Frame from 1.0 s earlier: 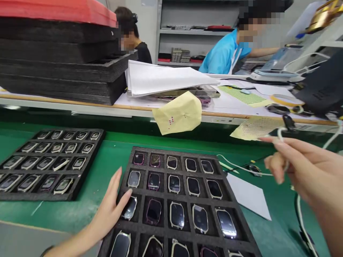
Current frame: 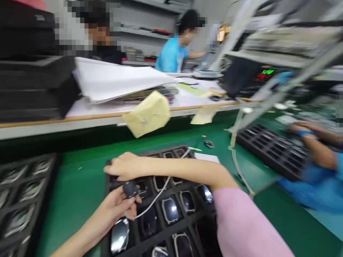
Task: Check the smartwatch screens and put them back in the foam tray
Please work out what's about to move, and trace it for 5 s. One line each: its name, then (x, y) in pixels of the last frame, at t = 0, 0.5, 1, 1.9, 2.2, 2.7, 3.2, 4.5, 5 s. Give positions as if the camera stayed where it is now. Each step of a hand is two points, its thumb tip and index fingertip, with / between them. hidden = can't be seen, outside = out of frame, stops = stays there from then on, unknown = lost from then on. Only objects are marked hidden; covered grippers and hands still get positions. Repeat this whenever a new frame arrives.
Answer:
black charging dock with white cable: (130, 189) (135, 183) hidden hidden hidden hidden hidden hidden hidden
purple smartwatch: (134, 172) (142, 173) (134, 180) (132, 183) (132, 185) (132, 186) (124, 175) (117, 169) (117, 169)
purple smartwatch: (137, 164) (137, 164) (137, 164) (137, 164) (137, 164) (137, 164) hidden (141, 187) (137, 192)
left hand: (139, 197)/(139, 195) (146, 187)/(145, 186) (142, 184)/(141, 181) (138, 183)/(136, 186) (138, 185)/(137, 188) (138, 187)/(138, 186) (135, 184)/(133, 180) (147, 197)/(145, 192) (142, 192)/(142, 196)
right hand: (117, 178)/(112, 176) (140, 182)/(132, 168) (137, 184)/(128, 178) (134, 192)/(123, 176) (132, 192)/(125, 178) (132, 194)/(124, 179) (126, 181)/(117, 170) (146, 193)/(135, 185) (141, 202)/(130, 186)

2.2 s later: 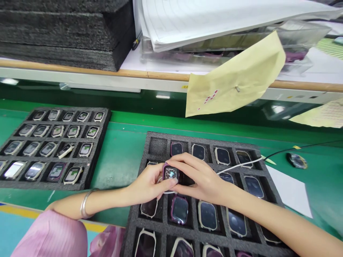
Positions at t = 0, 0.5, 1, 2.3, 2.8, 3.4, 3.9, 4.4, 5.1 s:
black charging dock with white cable: hidden hidden hidden hidden hidden hidden (178, 182) (194, 188) hidden
purple smartwatch: (171, 174) (171, 175) (166, 161) (155, 147) stops
purple smartwatch: (177, 149) (177, 149) hidden (178, 179) (175, 184) (175, 188) (176, 151) stops
silver smartwatch: (198, 151) (198, 151) (198, 151) (198, 151) (198, 151) (198, 151) (200, 152) (201, 153) (194, 186)
left hand: (179, 179)/(175, 178) (178, 181)/(176, 178) (178, 178)/(173, 169) (189, 200)/(184, 188) (186, 194)/(180, 192) (186, 195)/(181, 194) (192, 209)/(183, 191) (210, 209)/(202, 199) (207, 215)/(198, 200)
right hand: (171, 184)/(166, 165) (170, 186)/(165, 166) (166, 169)/(159, 153) (186, 192)/(174, 176) (179, 201)/(171, 177) (177, 208)/(172, 177) (176, 160)/(174, 146) (199, 160)/(195, 150) (197, 197)/(192, 179)

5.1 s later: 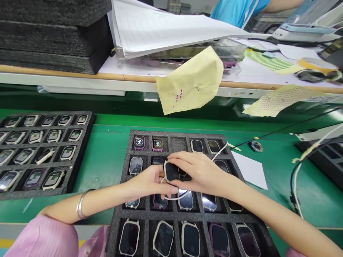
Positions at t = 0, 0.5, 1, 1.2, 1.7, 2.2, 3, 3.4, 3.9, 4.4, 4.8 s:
silver smartwatch: (171, 171) (168, 179) (169, 180) (170, 183) (171, 183) (181, 145) (177, 146) stops
silver smartwatch: (197, 146) (197, 146) (197, 146) (197, 146) (197, 146) (199, 146) (202, 145) (178, 174) (177, 179) (177, 181) (178, 182)
left hand: (180, 190)/(175, 181) (177, 183)/(168, 189) (177, 186)/(169, 191) (178, 189)/(169, 193) (180, 189)/(171, 190) (200, 197)/(192, 185) (192, 196)/(188, 185) (188, 185)/(181, 182) (186, 184)/(174, 189) (188, 186)/(177, 190) (190, 187)/(179, 191)
right hand: (174, 179)/(170, 164) (171, 194)/(166, 170) (171, 197)/(168, 171) (171, 202)/(168, 175) (170, 199)/(169, 174) (176, 155)/(176, 144) (197, 150)/(199, 143) (179, 184)/(173, 168) (177, 187)/(173, 170) (178, 193)/(175, 174) (177, 200)/(175, 175)

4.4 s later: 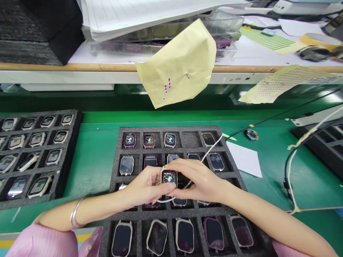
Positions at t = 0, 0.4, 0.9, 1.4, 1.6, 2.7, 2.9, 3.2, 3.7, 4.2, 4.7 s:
black charging dock with white cable: hidden hidden hidden hidden hidden (173, 180) (180, 193) (175, 181) hidden hidden hidden
silver smartwatch: (169, 178) (170, 180) (170, 179) (170, 182) (170, 182) (190, 140) stops
silver smartwatch: (208, 138) (208, 138) (208, 138) (208, 138) (208, 138) (211, 140) (211, 141) (213, 138) (176, 183) (172, 186) (171, 185)
left hand: (179, 184)/(170, 187) (182, 185)/(171, 188) (182, 186)/(168, 189) (181, 190)/(172, 190) (182, 189)/(172, 189) (186, 196)/(180, 190) (190, 215)/(190, 204) (183, 197)/(183, 192) (185, 203)/(177, 189) (181, 192)/(169, 194) (182, 192)/(171, 193)
right hand: (169, 192)/(166, 172) (169, 199)/(166, 172) (167, 193)/(166, 172) (168, 196)/(169, 177) (168, 195)/(169, 176) (202, 143)/(195, 132) (214, 145)/(206, 136) (211, 144)/(209, 136) (179, 192)/(173, 178) (173, 193)/(169, 178) (170, 196)/(169, 178)

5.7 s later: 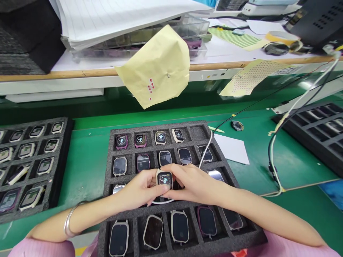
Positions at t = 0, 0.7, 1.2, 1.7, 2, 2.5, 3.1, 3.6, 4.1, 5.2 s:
black charging dock with white cable: hidden (168, 184) (202, 184) hidden hidden hidden hidden (186, 193) (175, 181) hidden
silver smartwatch: (165, 180) (195, 133) stops
silver smartwatch: (205, 153) (205, 153) (207, 154) (199, 181) (196, 179) (198, 188) (199, 186) (207, 156) hidden (203, 153)
silver smartwatch: (184, 156) (184, 156) (184, 156) (184, 156) (184, 156) (184, 156) (184, 156) (184, 156) (189, 155) (170, 182)
left hand: (173, 185)/(171, 185) (177, 207)/(177, 196) (214, 205)/(210, 199) (219, 203)/(206, 192) (211, 190)/(196, 191) (215, 197)/(205, 197) (212, 203)/(202, 195) (195, 219)/(194, 208) (185, 201)/(184, 193) (180, 188)/(169, 191)
right hand: (164, 195)/(161, 174) (207, 145)/(203, 141) (211, 161)/(206, 149) (202, 191)/(198, 174) (199, 187)/(192, 171) (198, 198)/(195, 175) (202, 197)/(196, 175) (208, 161)/(199, 150) (189, 165)/(187, 153) (174, 187)/(165, 173)

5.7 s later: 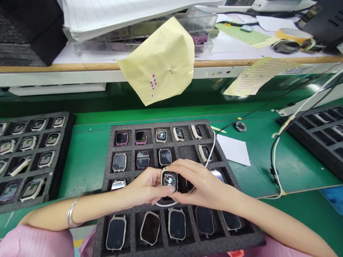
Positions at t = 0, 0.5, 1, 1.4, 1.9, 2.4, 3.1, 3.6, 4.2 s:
black charging dock with white cable: hidden hidden (161, 177) (155, 181) (150, 175) hidden hidden hidden hidden
silver smartwatch: (169, 181) (170, 182) (185, 154) hidden hidden hidden (176, 154) stops
silver smartwatch: (165, 156) (165, 156) (165, 156) (165, 156) (166, 156) (155, 179) (148, 184) (150, 183) (150, 181)
left hand: (180, 187)/(167, 191) (182, 189)/(169, 193) (172, 193)/(172, 186) (164, 196)/(165, 191) (159, 193)/(159, 183) (158, 201)/(158, 183) (156, 190)/(147, 193) (157, 189)/(154, 192) (157, 188)/(148, 192)
right hand: (171, 189)/(166, 172) (171, 190)/(166, 174) (187, 161)/(183, 148) (166, 163)/(165, 153) (169, 161)/(166, 152) (160, 184)/(154, 171) (147, 194)/(144, 176) (163, 172)/(168, 163) (151, 192)/(147, 174)

